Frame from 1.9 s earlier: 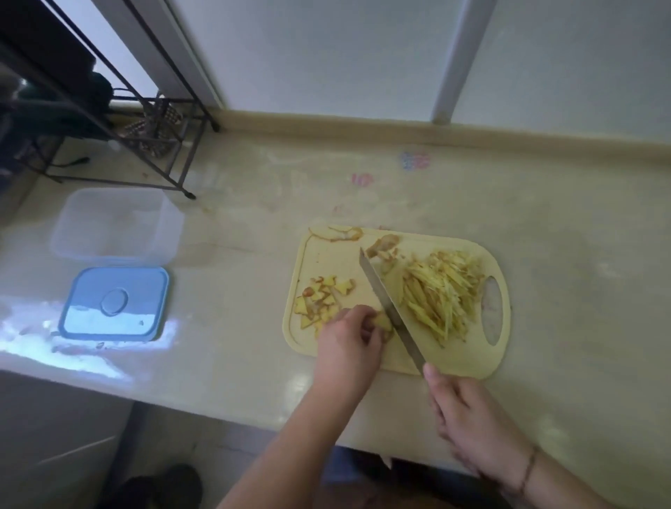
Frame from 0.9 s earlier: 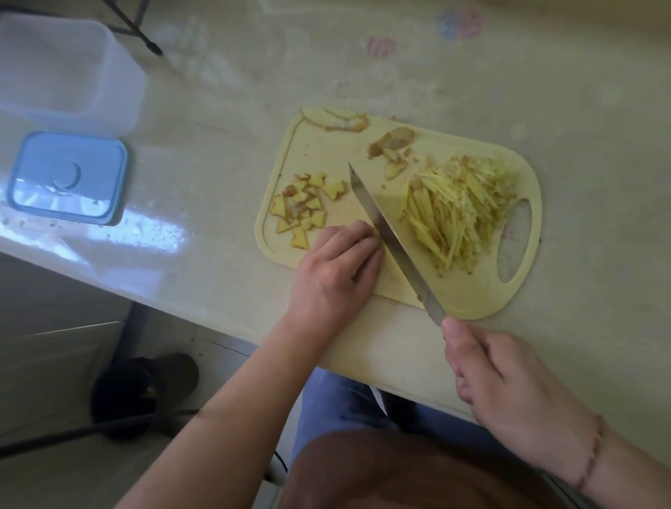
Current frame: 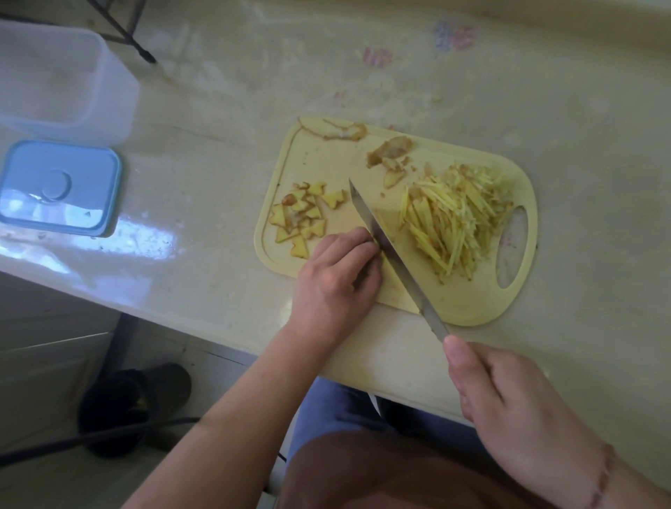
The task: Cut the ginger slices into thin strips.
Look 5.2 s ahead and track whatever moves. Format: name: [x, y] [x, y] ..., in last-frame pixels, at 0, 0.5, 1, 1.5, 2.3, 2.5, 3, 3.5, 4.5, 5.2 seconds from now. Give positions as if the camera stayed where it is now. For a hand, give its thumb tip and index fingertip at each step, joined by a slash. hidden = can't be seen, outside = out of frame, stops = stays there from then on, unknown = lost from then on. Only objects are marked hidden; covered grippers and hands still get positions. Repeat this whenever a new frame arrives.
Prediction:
steel kitchen knife: [408, 281] [404, 276] [403, 278] [397, 267] [403, 279] [403, 281] [406, 286] [401, 281] [392, 265] [390, 267]
right hand: [459, 340]/[479, 398] [452, 338]/[473, 394] [454, 339]/[476, 399] [446, 320]/[461, 385] [454, 332]/[474, 395] [453, 335]/[473, 396] [461, 344]/[477, 400] [454, 341]/[471, 398] [438, 313]/[460, 376] [439, 318]/[457, 383]

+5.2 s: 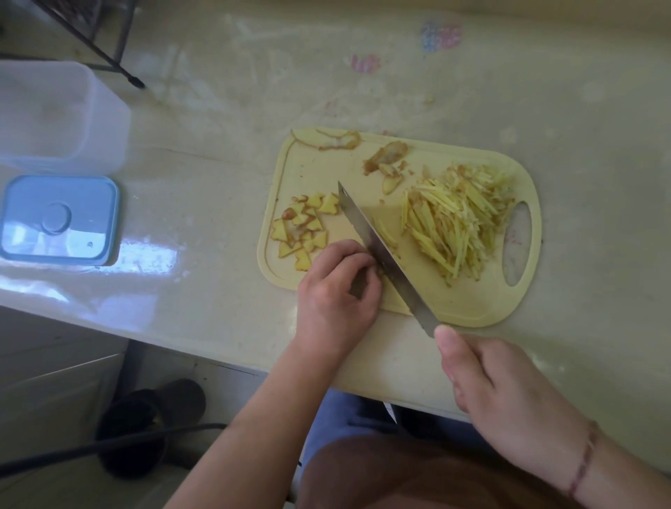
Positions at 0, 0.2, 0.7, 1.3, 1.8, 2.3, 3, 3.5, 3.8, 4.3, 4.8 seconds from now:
steel kitchen knife: [396, 276] [407, 293] [404, 274] [392, 274] [407, 298] [395, 285] [398, 291] [395, 292] [415, 285] [411, 310] [408, 322]
stack of ginger slices: [379, 264] [378, 265] [378, 266] [380, 262] [383, 261] [387, 259] [389, 259] [391, 261] [396, 263] [404, 267] hidden
left hand: [363, 264]/[366, 262] [364, 264]/[366, 262] [363, 264]/[366, 264] [362, 265]/[365, 263] [360, 265]/[364, 263] [360, 263]/[367, 263] [359, 267]/[364, 267] [361, 267]/[364, 267] [352, 265]/[358, 261] [332, 258]/[337, 241] [321, 248]/[324, 235]
right hand: [450, 327]/[474, 388] [463, 349]/[484, 404] [456, 327]/[480, 385] [447, 328]/[466, 387] [464, 356]/[483, 405] [448, 334]/[473, 395] [454, 350]/[480, 406] [446, 345]/[472, 400] [465, 340]/[488, 390] [476, 363]/[490, 412] [456, 362]/[475, 429]

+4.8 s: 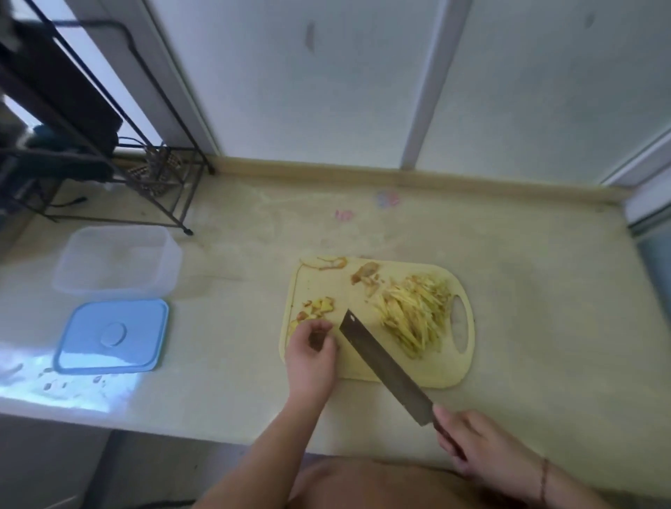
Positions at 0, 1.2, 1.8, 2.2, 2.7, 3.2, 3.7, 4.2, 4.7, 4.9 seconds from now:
steel kitchen knife: [397, 382] [414, 361] [419, 324] [402, 327] [399, 334] [405, 334] stops
left hand: [327, 339]/[330, 329] [405, 320]/[406, 318] [298, 299]/[308, 288] [325, 344]/[336, 323] [323, 343]/[324, 334] [321, 345]/[328, 340] [331, 320]/[331, 307] [338, 312]/[345, 310] [343, 342]/[349, 330] [343, 366]/[350, 344]
right hand: [431, 403]/[454, 454] [462, 414]/[448, 375] [451, 371]/[481, 413] [434, 376]/[460, 418] [428, 374]/[455, 420] [435, 380]/[461, 421] [436, 382]/[461, 423] [440, 386]/[463, 425] stops

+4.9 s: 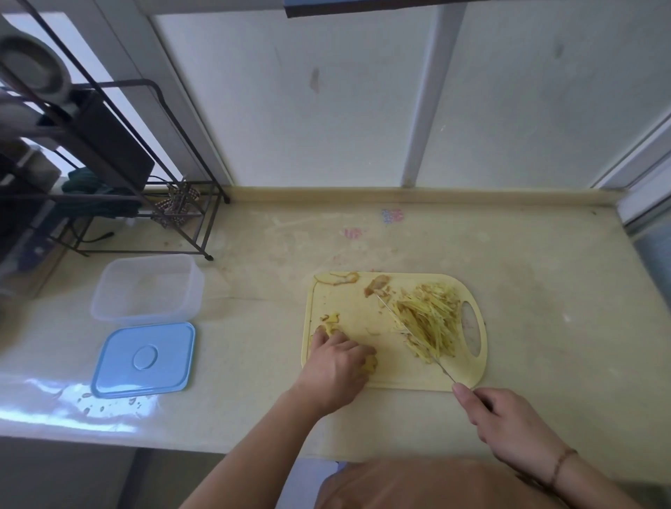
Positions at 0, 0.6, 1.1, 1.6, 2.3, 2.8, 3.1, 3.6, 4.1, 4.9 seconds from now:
steel kitchen knife: [423, 343] [421, 345] [423, 348] [424, 349] [424, 344] [421, 344] [424, 342] [440, 345] [438, 342] [413, 355]
bunch of small ginger pieces: [370, 362] [384, 356] [383, 357] [383, 357] [383, 357] [383, 357] [383, 357] [385, 358] [383, 359] [393, 356]
left hand: [363, 375]/[368, 354] [391, 375]/[384, 366] [332, 313]/[338, 302] [342, 311]/[351, 312] [336, 320]/[342, 317] [319, 343]/[315, 330] [342, 337]/[351, 336] [384, 347]/[391, 346] [377, 357]/[385, 348] [381, 356]/[392, 364]
right hand: [458, 388]/[482, 424] [452, 386]/[481, 425] [454, 389]/[483, 427] [455, 389]/[484, 427] [458, 384]/[486, 422] [452, 383]/[480, 420] [456, 384]/[483, 418] [468, 384]/[495, 424] [465, 375]/[497, 418] [446, 387]/[452, 426]

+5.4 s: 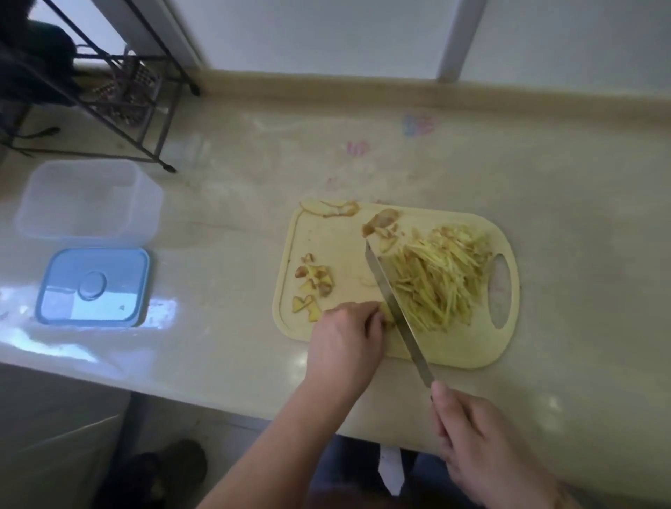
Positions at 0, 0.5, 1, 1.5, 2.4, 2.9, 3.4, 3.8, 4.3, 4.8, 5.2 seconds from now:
steel kitchen knife: [405, 329] [409, 335] [408, 336] [402, 315] [399, 323] [400, 315] [393, 305] [395, 320] [391, 308] [393, 316] [401, 312]
right hand: [434, 382]/[444, 432] [444, 397]/[455, 435] [445, 400]/[457, 438] [433, 364]/[455, 421] [441, 382]/[444, 427] [434, 367]/[445, 430] [426, 350]/[439, 413] [429, 377]/[430, 425] [424, 360]/[436, 422] [428, 369]/[434, 431] [431, 358]/[441, 425]

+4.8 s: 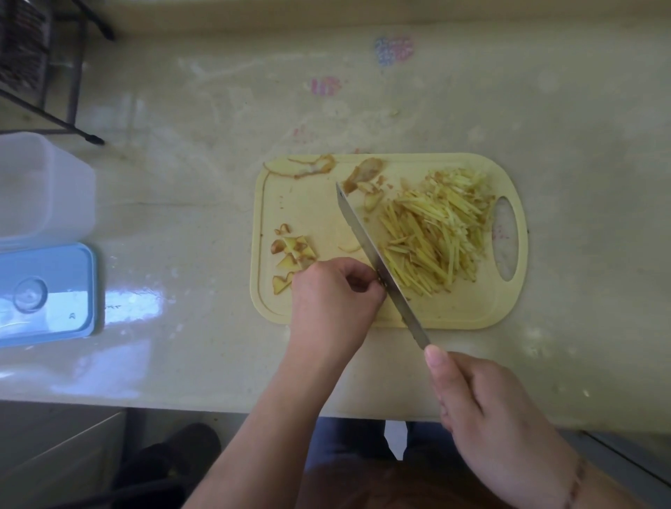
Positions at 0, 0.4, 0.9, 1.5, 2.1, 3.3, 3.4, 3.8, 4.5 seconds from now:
steel kitchen knife: [391, 287] [399, 280] [414, 270] [392, 276] [392, 281] [377, 263] [387, 266] [375, 268] [373, 297]
left hand: [378, 280]/[378, 281] [372, 281]/[381, 276] [372, 286]/[381, 281] [368, 292]/[377, 290] [364, 295]/[373, 296] [363, 296]/[368, 296] [361, 299]/[366, 295] [356, 304]/[373, 296] [321, 262]/[327, 259]
right hand: [442, 347]/[450, 408] [442, 331]/[457, 399] [460, 327]/[470, 395] [438, 332]/[452, 391] [440, 339]/[453, 400] [420, 314]/[443, 376] [428, 324]/[450, 383] [419, 319]/[435, 384] [412, 331]/[440, 390]

